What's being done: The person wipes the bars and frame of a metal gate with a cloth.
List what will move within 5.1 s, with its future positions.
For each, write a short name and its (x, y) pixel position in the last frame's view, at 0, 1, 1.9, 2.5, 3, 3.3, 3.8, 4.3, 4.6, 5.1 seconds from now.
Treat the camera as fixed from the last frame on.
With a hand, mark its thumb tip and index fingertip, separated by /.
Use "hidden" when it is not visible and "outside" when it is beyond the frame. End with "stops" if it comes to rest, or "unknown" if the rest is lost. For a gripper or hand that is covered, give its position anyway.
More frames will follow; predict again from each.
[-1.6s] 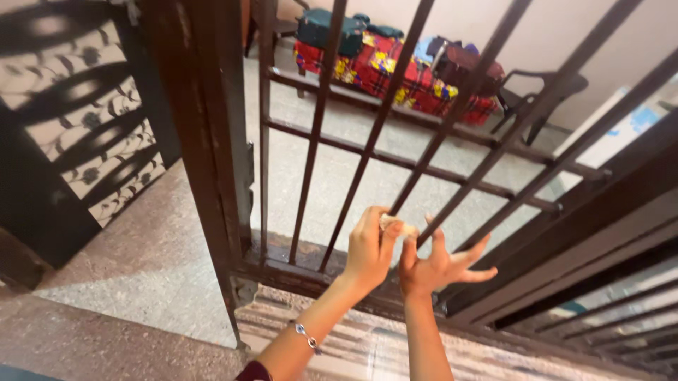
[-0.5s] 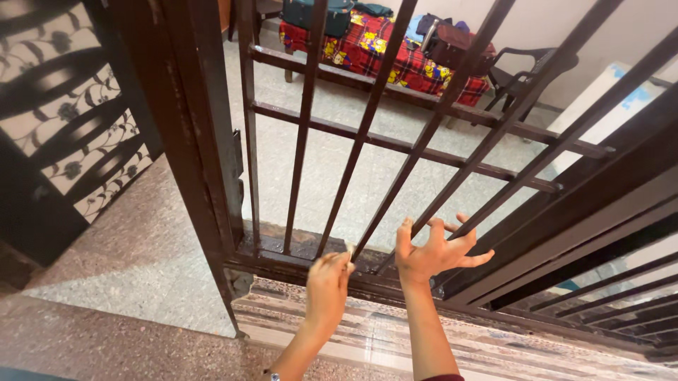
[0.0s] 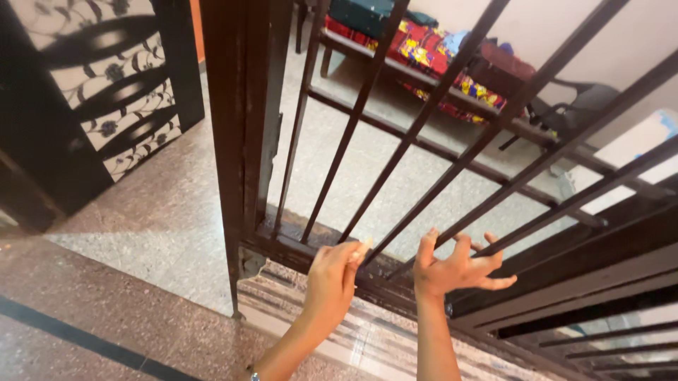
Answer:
small beige cloth: (361, 251) (372, 195) (334, 249) (333, 240) (329, 248) (315, 171) (347, 149) (341, 166) (345, 171) (348, 168)
left hand: (357, 256)/(359, 243) (390, 194)/(377, 193) (342, 257)/(334, 251) (330, 250)/(333, 236) (327, 260)/(332, 248) (308, 187)/(307, 163) (351, 154)/(343, 137) (321, 164)/(341, 137) (343, 165)/(352, 154) (347, 163)/(351, 163)

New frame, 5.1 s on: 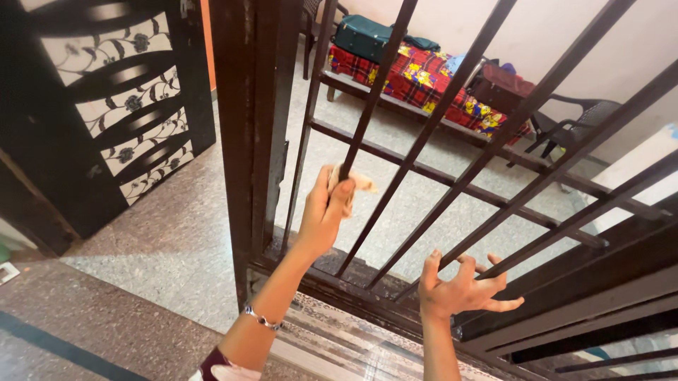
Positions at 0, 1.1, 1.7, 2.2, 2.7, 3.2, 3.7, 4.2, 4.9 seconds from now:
small beige cloth: (350, 185) (292, 249) (297, 259) (304, 148) (303, 143) (301, 155) (298, 175) (281, 242) (263, 246)
left hand: (348, 180)/(353, 181) (273, 269)/(283, 244) (287, 269)/(300, 248) (292, 172)/(293, 140) (316, 153)/(298, 132) (313, 166)/(298, 148) (310, 171)/(297, 163) (291, 238)/(285, 233) (264, 257)/(258, 252)

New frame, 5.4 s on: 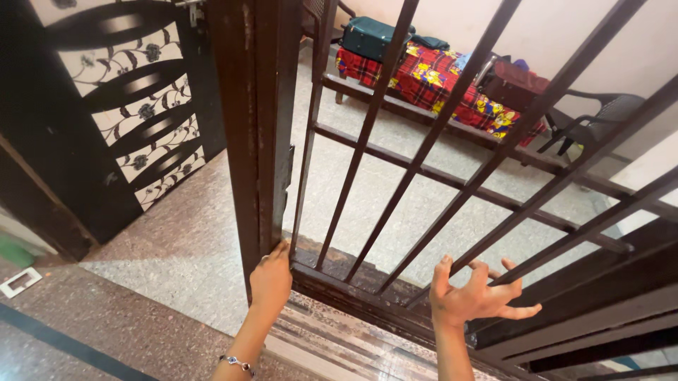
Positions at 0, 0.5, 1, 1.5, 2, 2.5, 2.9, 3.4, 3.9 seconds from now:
small beige cloth: (269, 256) (293, 269) (317, 283) (342, 297) (377, 312) (415, 328) (404, 350) (393, 319) hidden
left hand: (281, 265)/(285, 244) (293, 281)/(298, 271) (298, 283)/(300, 275) (364, 306)/(367, 297) (427, 342)/(423, 338) (405, 329)/(412, 316) (390, 345)/(398, 340) (420, 244)/(447, 233) (415, 253)/(443, 240)
right hand: (446, 257)/(467, 265) (450, 261)/(468, 272) (442, 262)/(460, 272) (400, 279)/(426, 281) (395, 290)/(427, 288) (405, 359)/(420, 340) (405, 359)/(413, 340) (392, 322)/(400, 311) (332, 286)/(340, 284)

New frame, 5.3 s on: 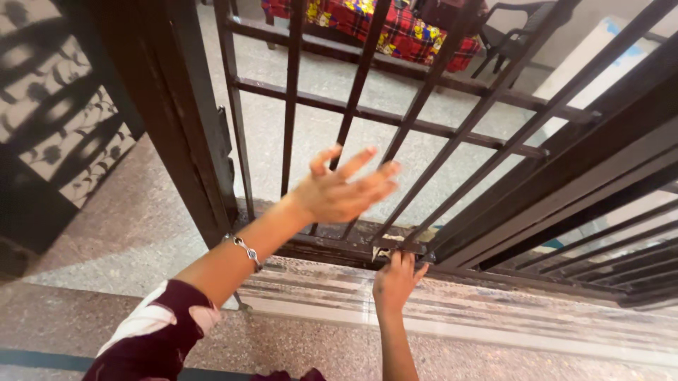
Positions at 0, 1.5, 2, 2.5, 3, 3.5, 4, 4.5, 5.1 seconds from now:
small beige cloth: (381, 254) (381, 250) (433, 255) (416, 250) (418, 245) (541, 200) (543, 169) (445, 240) (517, 244)
left hand: (380, 192)/(405, 185) (389, 184)/(419, 170) (389, 191)/(407, 174) (393, 186)/(410, 170) (399, 193)/(407, 173) (505, 187)/(539, 169) (508, 181)/(536, 166) (511, 182)/(548, 172) (539, 199)/(560, 190)
right hand: (390, 262)/(394, 249) (384, 253)/(386, 248) (428, 269)/(433, 249) (422, 257)/(424, 235) (425, 255)/(419, 239) (555, 225)/(559, 191) (532, 180)/(545, 156) (452, 255)/(443, 240) (511, 262)/(504, 250)

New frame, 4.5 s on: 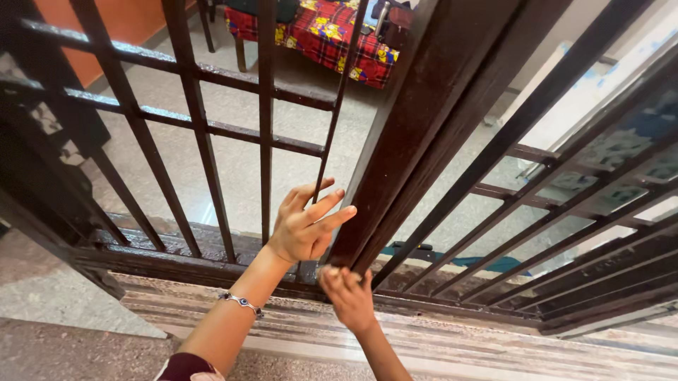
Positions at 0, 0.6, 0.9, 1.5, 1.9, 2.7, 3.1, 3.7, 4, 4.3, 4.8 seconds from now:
small beige cloth: (326, 275) (384, 284) (355, 270) (338, 289) (410, 282) (413, 198) (373, 271) (383, 258) (391, 241) (369, 258) (392, 289)
left hand: (327, 219)/(354, 210) (345, 238)/(358, 230) (408, 224)/(429, 204) (401, 221)/(431, 204) (399, 227)/(431, 221) (409, 237)/(436, 216) (406, 224)/(430, 200) (407, 224)/(427, 197) (407, 225)/(426, 198) (406, 226)/(427, 199) (408, 228)/(433, 200)
right hand: (335, 292)/(323, 275) (377, 304)/(369, 290) (350, 290)/(352, 268) (349, 297)/(349, 271) (403, 286)/(416, 258) (391, 196)/(388, 194) (364, 259)/(363, 259) (396, 240)/(397, 212) (389, 223)/(412, 198) (376, 240)/(375, 229) (389, 288)/(392, 268)

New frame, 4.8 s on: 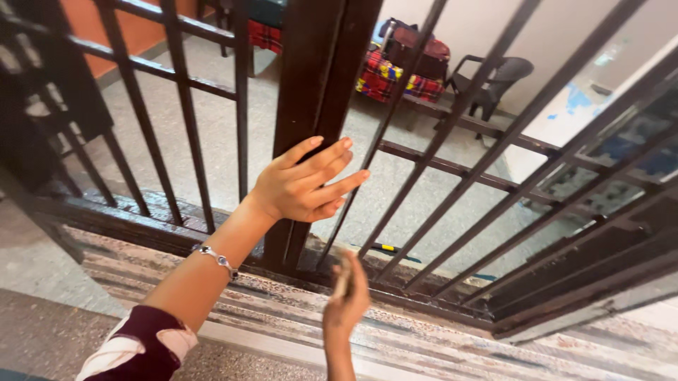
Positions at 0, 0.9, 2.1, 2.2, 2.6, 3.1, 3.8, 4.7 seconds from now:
small beige cloth: (343, 270) (401, 182) (341, 268) (339, 265) (350, 282) (369, 305) (338, 265) (369, 287)
left hand: (342, 194)/(368, 169) (342, 188)/(367, 170) (346, 213)/(364, 196) (346, 210)/(361, 197) (344, 207)/(360, 193) (346, 207)/(358, 193) (344, 203)/(357, 189) (365, 213)/(393, 213)
right hand: (341, 269)/(345, 249) (412, 177)/(406, 171) (330, 284)/(332, 257) (332, 289)/(329, 259) (359, 294)/(360, 271) (375, 304)/(376, 290) (323, 281)/(329, 270) (368, 286)/(373, 281)

